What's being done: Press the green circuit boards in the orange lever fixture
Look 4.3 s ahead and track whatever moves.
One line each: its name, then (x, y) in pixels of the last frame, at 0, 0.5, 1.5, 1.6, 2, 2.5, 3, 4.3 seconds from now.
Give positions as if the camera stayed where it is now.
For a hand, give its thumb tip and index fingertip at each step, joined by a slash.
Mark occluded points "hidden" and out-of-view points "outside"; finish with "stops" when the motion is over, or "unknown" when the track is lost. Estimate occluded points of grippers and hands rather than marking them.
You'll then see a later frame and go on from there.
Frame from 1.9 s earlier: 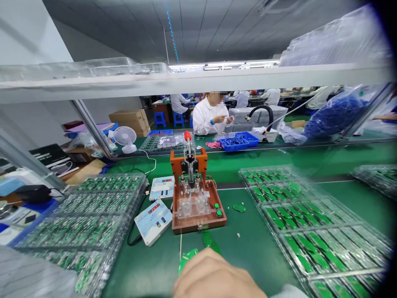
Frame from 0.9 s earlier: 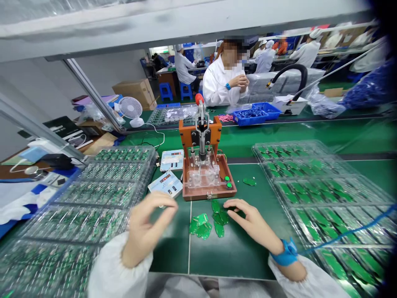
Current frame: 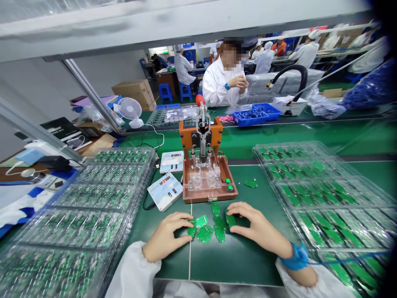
red-handled fixture lever: (200, 101) (200, 101) (200, 101) (200, 101) (198, 98) (205, 149) stops
green oval circuit board: (192, 230) (196, 184) stops
green oval circuit board: (230, 220) (211, 181) (209, 181) (209, 181) (209, 181) (209, 181) (209, 181) hidden
left hand: (191, 238)/(194, 230) (198, 186)/(198, 181) (203, 204)/(205, 194) (211, 215)/(216, 206) (210, 214)/(216, 211) (209, 212)/(216, 211) (212, 214)/(217, 212) (175, 194)/(175, 167)
right hand: (229, 227)/(227, 216) (209, 187)/(207, 177) (225, 168)/(220, 163) (230, 151)/(227, 141) (195, 76)/(190, 95) (214, 161)/(197, 144) (211, 171)/(201, 159) (210, 171)/(204, 157)

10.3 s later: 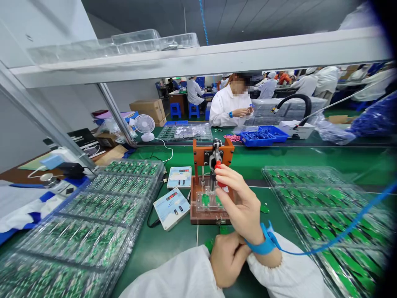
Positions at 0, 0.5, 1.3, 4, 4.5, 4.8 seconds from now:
red-handled fixture lever: (219, 168) (219, 159) (214, 122) stops
left hand: (248, 245)/(248, 255) (262, 272)/(259, 274) (226, 234)/(229, 243) outside (203, 246)/(215, 248) (203, 249)/(211, 244)
right hand: (218, 189)/(214, 178) (221, 173)/(211, 163) (243, 153)/(238, 147) (278, 259)/(268, 255) (229, 242)/(223, 235) (232, 242)/(226, 238)

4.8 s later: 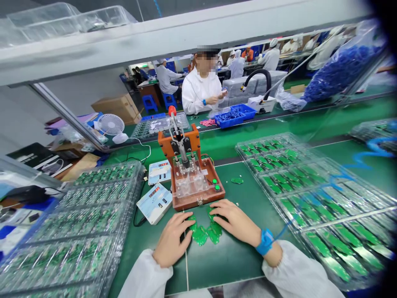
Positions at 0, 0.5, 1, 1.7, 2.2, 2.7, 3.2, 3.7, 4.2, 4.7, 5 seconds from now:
red-handled fixture lever: (172, 111) (172, 111) (172, 111) (172, 111) (172, 111) (172, 111) (172, 111) (170, 107) (172, 153) (177, 157) (179, 157)
green oval circuit board: (194, 226) (194, 226) (193, 225) (190, 224) (185, 188) stops
green oval circuit board: (212, 215) (212, 215) (199, 185) (196, 186) (197, 186) (197, 186) (190, 186) stops
left hand: (190, 230)/(196, 224) (191, 230)/(195, 224) (191, 230)/(194, 224) (188, 230)/(190, 223) (184, 191)/(186, 188) (184, 191)/(186, 189) (191, 204)/(194, 205) (209, 222)/(212, 218) (210, 220)/(213, 217) (210, 219)/(213, 216) (214, 221)/(214, 220)
right hand: (213, 217)/(208, 216) (214, 222)/(209, 211) (202, 189)/(200, 182) (198, 189)/(196, 184) (199, 191)/(196, 185) (200, 191)/(195, 185) (208, 158)/(203, 151) (164, 92)/(162, 104) (182, 160)/(160, 147) (191, 174)/(171, 169) (188, 179)/(174, 168)

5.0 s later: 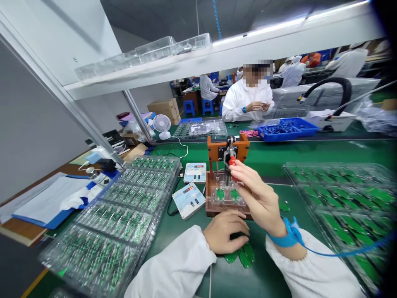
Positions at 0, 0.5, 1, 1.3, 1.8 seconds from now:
left hand: (252, 240)/(251, 239) (197, 202)/(198, 182) (196, 203)/(198, 176) (192, 203)/(192, 176) (192, 205)/(194, 177)

